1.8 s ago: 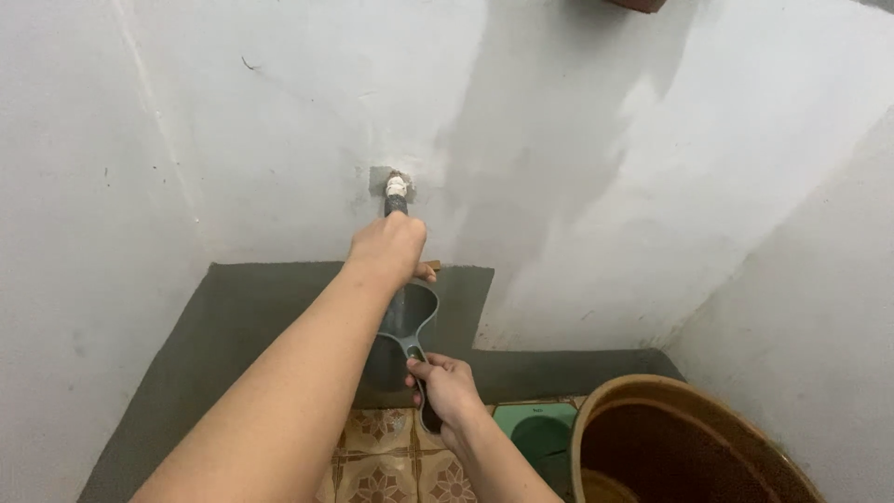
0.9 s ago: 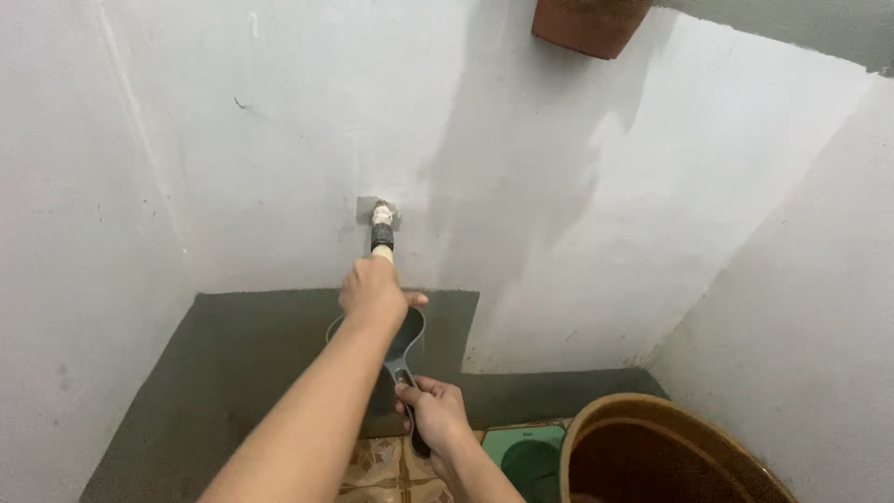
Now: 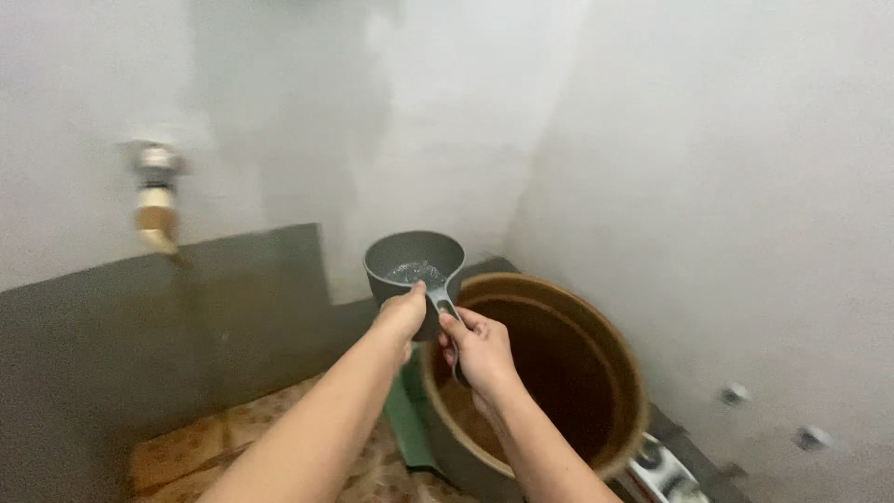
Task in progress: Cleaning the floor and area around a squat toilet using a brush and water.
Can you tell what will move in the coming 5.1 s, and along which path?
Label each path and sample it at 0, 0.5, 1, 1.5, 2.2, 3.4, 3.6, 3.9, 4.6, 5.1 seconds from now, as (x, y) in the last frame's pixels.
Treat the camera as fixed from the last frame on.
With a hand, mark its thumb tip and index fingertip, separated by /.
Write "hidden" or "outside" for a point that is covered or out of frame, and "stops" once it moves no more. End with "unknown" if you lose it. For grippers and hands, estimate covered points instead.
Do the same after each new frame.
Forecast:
gray plastic water dipper: (416, 282) (609, 346) (626, 384) (618, 393) (733, 442) outside outside outside outside (630, 341)
white and gray long-handled scrub brush: (726, 469) (726, 469) (691, 478) (778, 475) outside outside outside outside outside outside
left hand: (416, 282)/(407, 309) (608, 357)/(620, 369) (610, 396)/(609, 420) (605, 401)/(605, 429) (719, 449)/(705, 467) outside outside outside outside (624, 353)/(615, 365)
right hand: (442, 319)/(433, 325) (695, 381)/(683, 395) (708, 435)/(723, 433) (845, 442)/(851, 453) outside outside outside outside outside outside

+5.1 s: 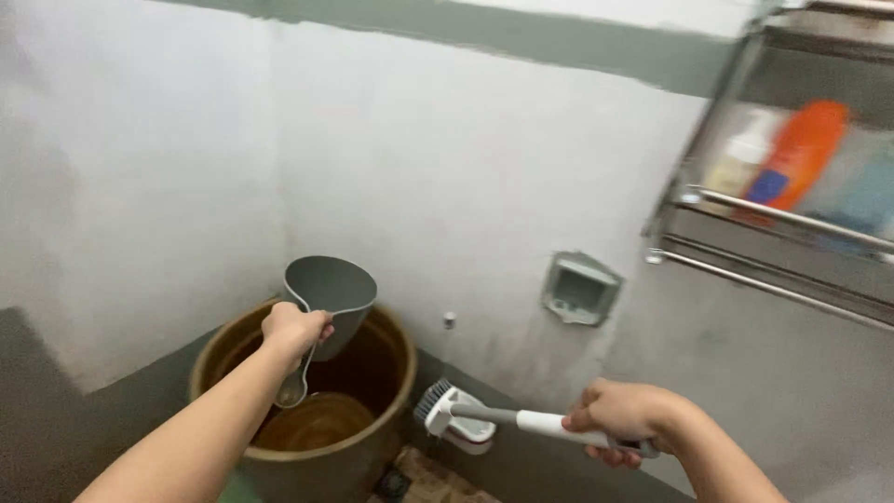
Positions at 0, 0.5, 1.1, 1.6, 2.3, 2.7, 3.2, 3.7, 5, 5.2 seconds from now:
gray plastic water dipper: (328, 305) (2, 443) outside outside outside outside outside (75, 479) (335, 444) (336, 457)
white and gray long-handled scrub brush: (517, 418) outside outside outside outside outside outside outside outside outside
left hand: (326, 316)/(324, 328) (14, 469)/outside outside outside outside outside outside outside outside outside
right hand: (569, 422)/(572, 436) (308, 483)/(320, 483) outside outside outside outside outside (107, 484)/outside (361, 443)/(364, 447) (360, 424)/(367, 422)

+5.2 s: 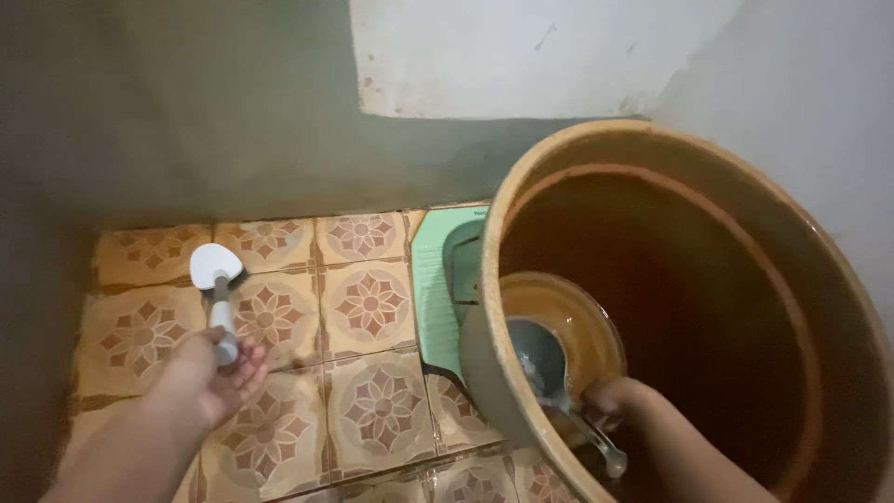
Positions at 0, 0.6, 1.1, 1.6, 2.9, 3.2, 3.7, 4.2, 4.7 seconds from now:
gray plastic water dipper: (535, 369) (564, 379) hidden hidden hidden hidden hidden hidden hidden
white and gray long-handled scrub brush: (221, 300) (220, 296) (226, 281) (142, 284) (261, 316) (122, 264) (64, 290) (103, 314) (109, 318)
left hand: (216, 333)/(242, 341) (257, 331)/(276, 335) (212, 376)/(231, 370) (91, 398)/(117, 401) (47, 394)/(72, 393) (14, 413)/(40, 409) outside/(4, 406) outside (7, 437)/(32, 431)
right hand: (592, 365)/(600, 368) (253, 311)/(268, 315) (262, 315)/(272, 297) (210, 305)/(220, 305) (314, 333)/(320, 329) (168, 298)/(180, 292) (128, 306)/(119, 292) (147, 331)/(175, 330) (145, 339)/(171, 336)

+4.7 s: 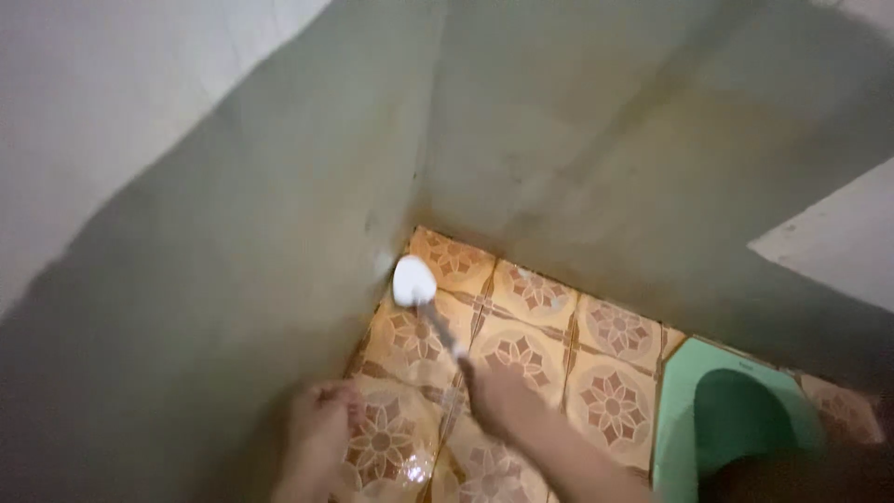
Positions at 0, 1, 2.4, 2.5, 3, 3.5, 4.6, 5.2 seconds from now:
white and gray long-handled scrub brush: (443, 333) (470, 296) (463, 348) (462, 353) (469, 434) (465, 453) hidden (482, 502)
left hand: (345, 391)/(353, 392) (346, 393)/(346, 388) (320, 395)/(327, 399) (325, 399)/(330, 403) (309, 436)/(320, 433) (294, 460)/(302, 460) (276, 502)/(287, 493) (300, 479)/(306, 472)
right hand: (469, 372)/(472, 372) (491, 356)/(490, 353) unknown

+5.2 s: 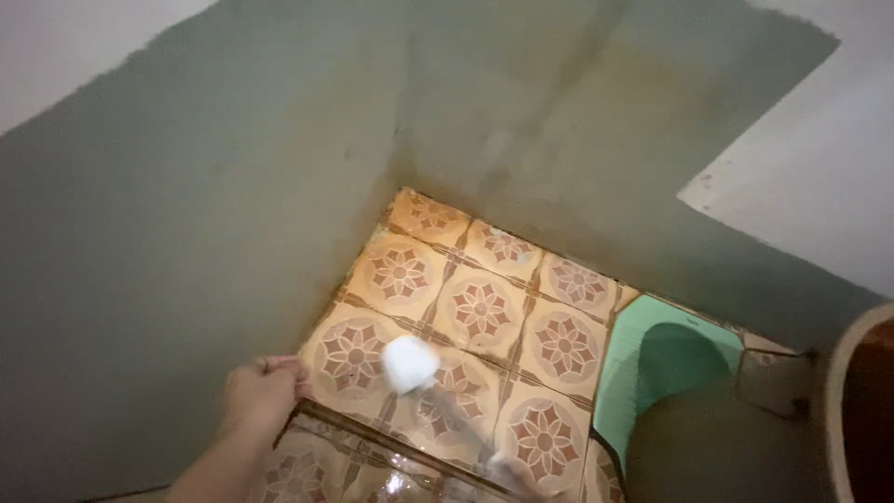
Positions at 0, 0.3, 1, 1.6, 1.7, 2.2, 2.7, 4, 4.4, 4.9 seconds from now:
white and gray long-handled scrub brush: (461, 423) (518, 372) (483, 368) (569, 319) (552, 307) (553, 311) (491, 310) (455, 340) (544, 385) (547, 414)
left hand: (297, 368)/(302, 367) (315, 366)/(320, 362) (361, 336)/(364, 339) (371, 332)/(368, 336) (375, 335)/(372, 338) (361, 324)/(358, 333) (375, 324)/(370, 342) (374, 335)/(353, 317) (367, 350)/(346, 326) (345, 358)/(313, 331)
right hand: (559, 463)/(560, 439) (534, 445)/(544, 435) (518, 431)/(514, 393) (578, 360)/(581, 347) (555, 348)/(559, 347) (566, 352)/(565, 359) (524, 355)/(521, 375) (474, 413)/(480, 382) (540, 433)/(533, 452) (557, 476)/(561, 470)

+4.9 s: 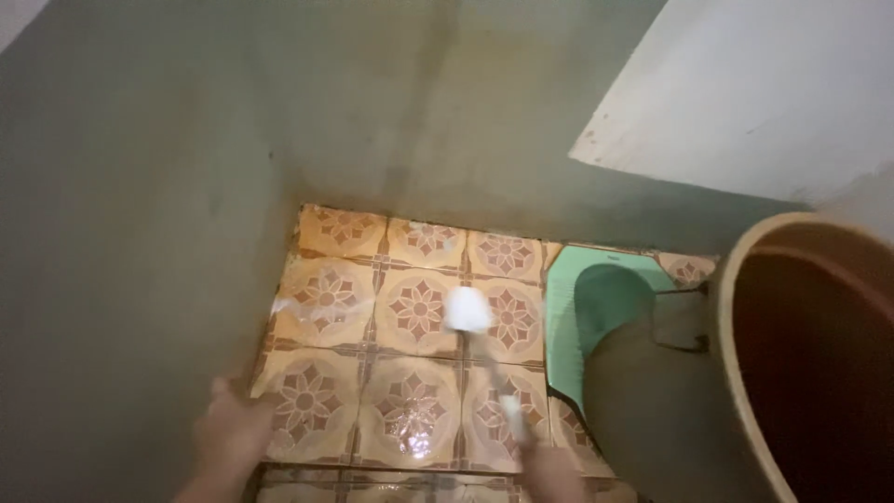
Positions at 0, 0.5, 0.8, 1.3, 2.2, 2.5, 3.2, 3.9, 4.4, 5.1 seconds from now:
white and gray long-handled scrub brush: (497, 380) (363, 363) (522, 364) (501, 395) (524, 408) (528, 410) (509, 424) (497, 413) (473, 455) (462, 437)
left hand: (272, 398)/(231, 380) (251, 417)/(199, 412) (273, 409)/(230, 398) (306, 391)/(274, 374) (308, 390)/(277, 373) (309, 412)/(279, 392) (329, 434)/(314, 415) (434, 411)/(421, 388) (404, 427)/(387, 404) (320, 445)/(305, 420)
right hand: (517, 435)/(522, 427) (402, 413)/(404, 410) (543, 426)/(545, 398) (533, 440)/(530, 431) (566, 447)/(557, 428) (573, 464)/(566, 444) (545, 476)/(539, 465) (530, 465)/(526, 451) (511, 500)/(500, 478) (496, 489)/(493, 466)

